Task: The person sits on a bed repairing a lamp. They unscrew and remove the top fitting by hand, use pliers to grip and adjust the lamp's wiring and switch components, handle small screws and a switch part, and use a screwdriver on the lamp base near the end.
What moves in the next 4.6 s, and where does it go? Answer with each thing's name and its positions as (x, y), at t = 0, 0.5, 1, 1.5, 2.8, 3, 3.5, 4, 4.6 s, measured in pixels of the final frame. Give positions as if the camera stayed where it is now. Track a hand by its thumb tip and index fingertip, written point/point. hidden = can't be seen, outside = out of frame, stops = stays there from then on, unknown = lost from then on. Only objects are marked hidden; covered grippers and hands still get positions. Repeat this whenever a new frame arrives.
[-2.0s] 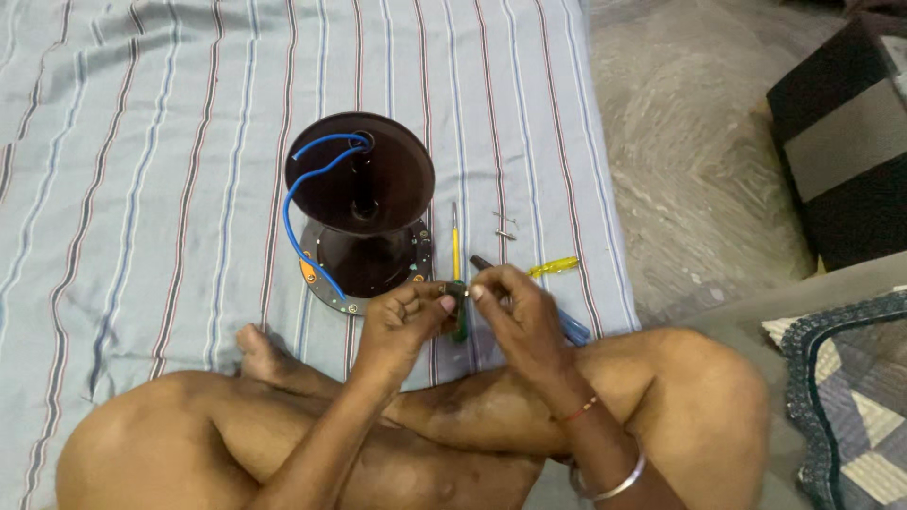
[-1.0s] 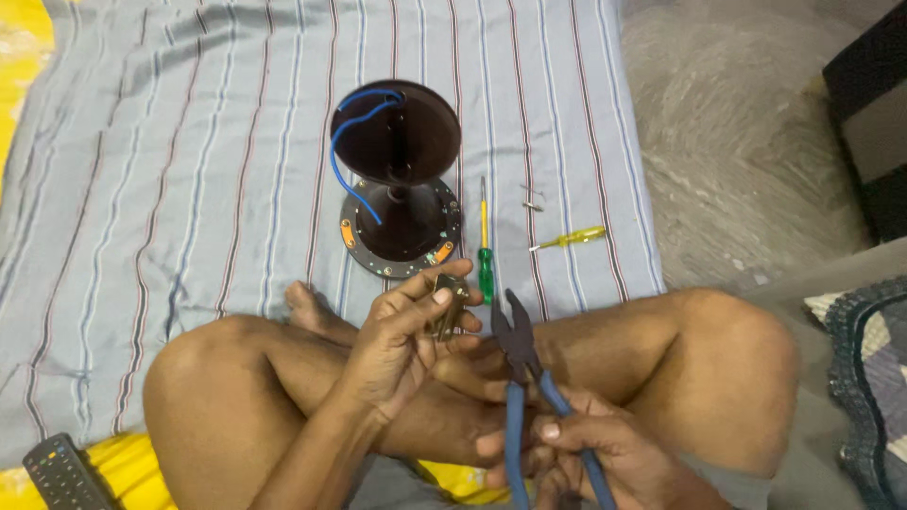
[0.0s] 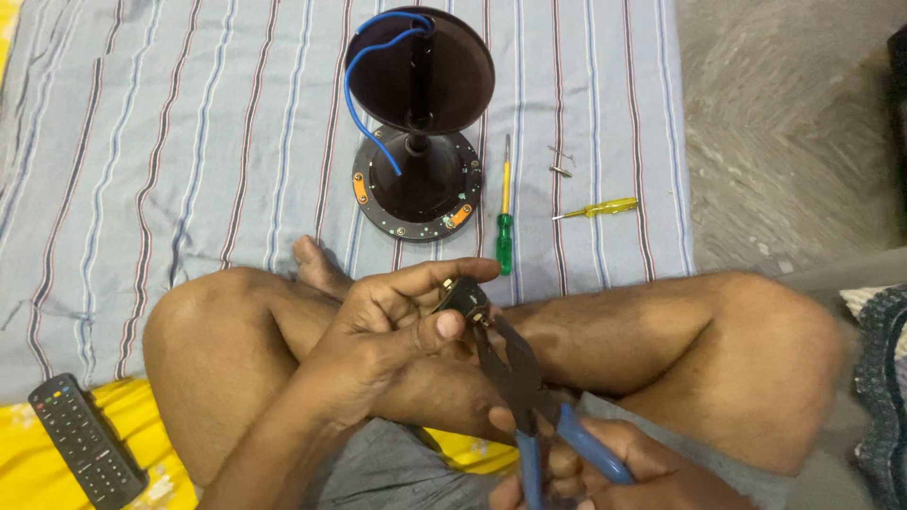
blue-handled pliers: (541, 417) (546, 420) (542, 406) (540, 397) (550, 359) (589, 263) (574, 214) stops
small black plastic block: (466, 297) (476, 302) (478, 290) (470, 288) (463, 276) (455, 246) (474, 231) stops
left hand: (465, 316)/(497, 267) (474, 328)/(510, 279) (474, 294)/(504, 285) (460, 284)/(499, 264) (462, 278)/(483, 256) (443, 237)/(471, 235) (464, 231)/(483, 218) (478, 234)/(486, 208) (473, 235)/(487, 212)
right hand: (585, 503)/(516, 431) (585, 500)/(538, 446) (567, 487)/(520, 433) (577, 485)/(523, 440) (591, 430)/(570, 319) (635, 320)/(609, 246) (521, 231)/(531, 220) (498, 235)/(495, 240) (492, 242)/(490, 238)

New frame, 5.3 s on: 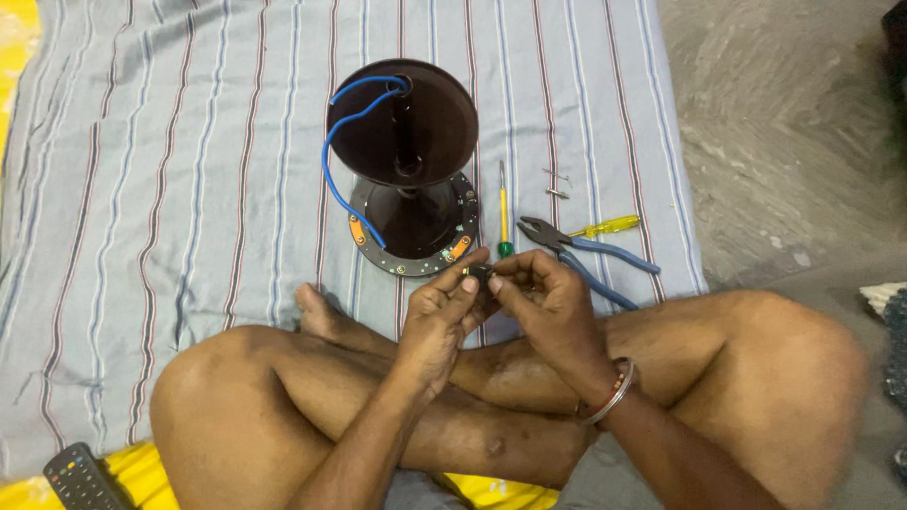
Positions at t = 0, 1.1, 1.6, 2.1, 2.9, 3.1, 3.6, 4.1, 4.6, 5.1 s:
left hand: (472, 277)/(487, 250) (469, 281)/(468, 275) (466, 279)/(467, 273) (464, 278)/(469, 271) (466, 279)/(465, 276) (461, 278)/(467, 276) (460, 269)/(475, 280) (463, 275)/(479, 291) (464, 269)/(472, 291) (464, 275)/(489, 296)

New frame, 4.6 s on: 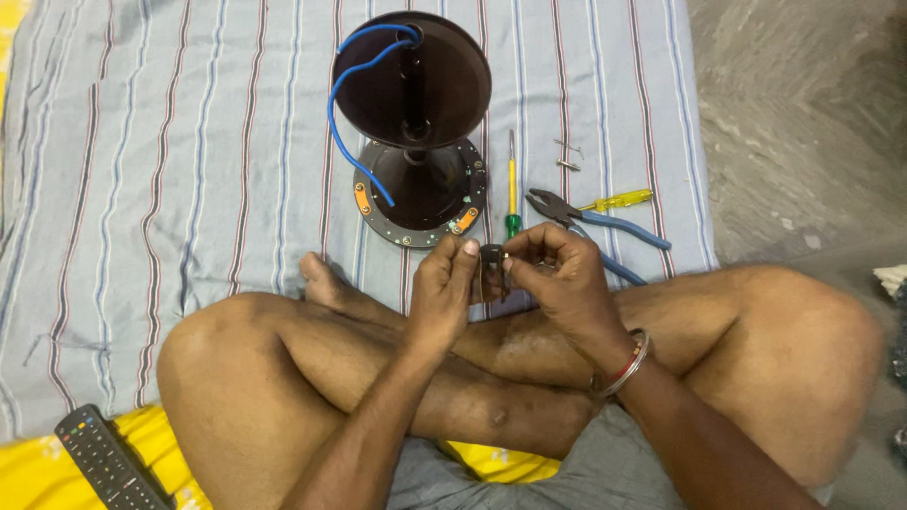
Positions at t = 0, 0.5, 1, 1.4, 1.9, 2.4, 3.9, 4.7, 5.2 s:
left hand: (471, 240)/(479, 262) (471, 246)/(495, 268) (471, 239)/(483, 253) (474, 245)/(482, 243) (468, 241)/(476, 246) (470, 241)/(479, 243) (466, 241)/(490, 254) stops

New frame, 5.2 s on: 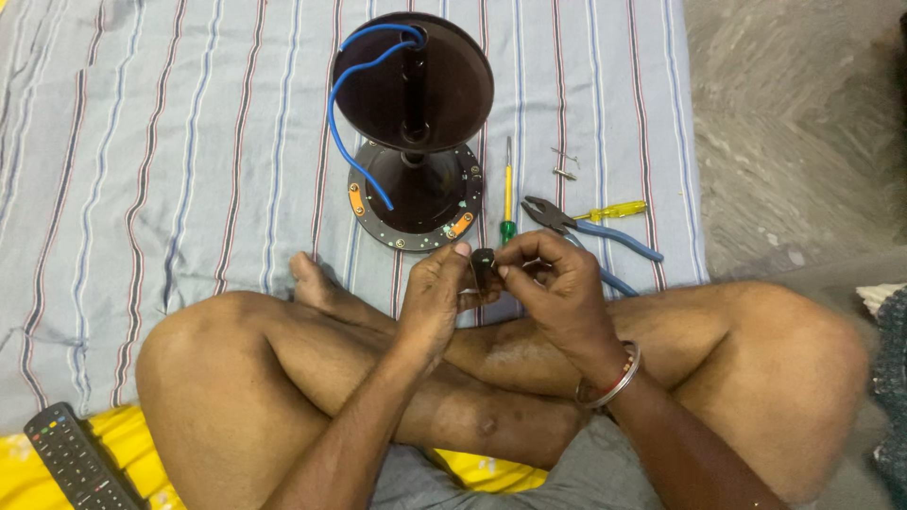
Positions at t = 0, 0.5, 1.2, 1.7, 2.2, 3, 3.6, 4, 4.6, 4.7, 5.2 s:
small black plastic block: (483, 259) (483, 259) (492, 252) (503, 208) (513, 213) (593, 175) (582, 182) stops
flat brass plate: hidden hidden (506, 271) (537, 213) (547, 186) (561, 199) stops
flat brass plate: (475, 278) (475, 280) (484, 270) (498, 232) (508, 237) (507, 242) (514, 232) (578, 190) (564, 200) stops
thin metal bolt: hidden hidden hidden hidden hidden (513, 213) (511, 217) (504, 206) (515, 213) (516, 220) (526, 251)
left hand: (459, 245)/(485, 265) (461, 240)/(488, 264) (470, 237)/(494, 253) (483, 198)/(497, 223) (490, 204)/(503, 228) (491, 206)/(505, 229) (496, 207)/(511, 226) (488, 200)/(501, 219) (495, 208)/(508, 221) (500, 217)/(506, 226) (523, 248)/(514, 250)
right hand: (503, 269)/(500, 254) (512, 256)/(500, 247) (509, 263)/(496, 247) (544, 224)/(545, 228) (545, 184)/(547, 187) (583, 173)/(603, 171) (508, 231)/(512, 227) (569, 178)/(584, 176) (570, 231)/(556, 229) (562, 246)/(548, 240) (556, 229)/(527, 222)

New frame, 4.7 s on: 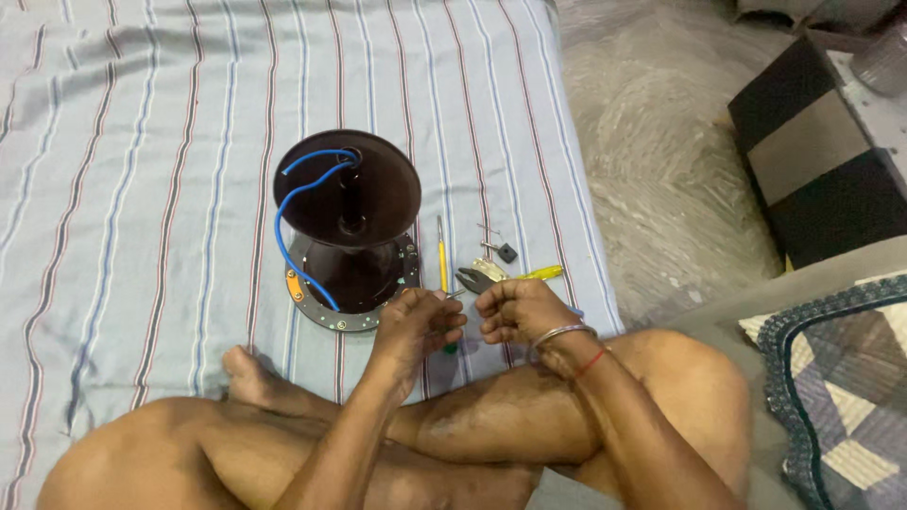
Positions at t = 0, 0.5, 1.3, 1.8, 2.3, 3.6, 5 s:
thin metal bolt: (452, 295) (464, 323) (468, 329) (468, 330) (472, 330) (461, 333) hidden
left hand: (438, 293)/(444, 301) (461, 320)/(453, 322) (464, 340)/(455, 339) (465, 338)/(455, 340) (465, 340)/(455, 342) (461, 341)/(463, 324) (445, 300)/(449, 310)
right hand: (495, 313)/(483, 308) (489, 299)/(462, 294) (484, 299)/(455, 294) (483, 298)/(456, 293) (483, 300)/(455, 293) (467, 304)/(445, 288) (451, 306)/(442, 290)

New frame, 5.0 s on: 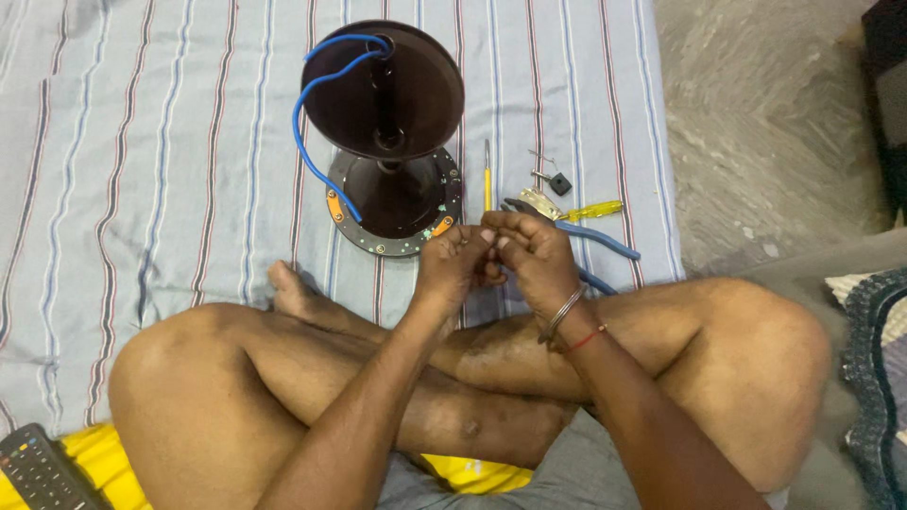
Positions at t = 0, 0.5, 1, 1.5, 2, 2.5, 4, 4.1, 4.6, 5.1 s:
left hand: (488, 230)/(491, 241) (478, 226)/(489, 239) (483, 233)/(492, 240) (485, 231)/(490, 239) (488, 229)/(490, 233) (492, 234)/(494, 241) (480, 230)/(488, 226) stops
right hand: (493, 237)/(485, 220) (495, 239)/(489, 224) (497, 240)/(494, 229) (495, 242)/(495, 237) (498, 234)/(499, 242) (495, 229)/(501, 250) (500, 222)/(502, 248) (504, 219)/(500, 249) (498, 229)/(504, 243) (499, 225)/(502, 254)

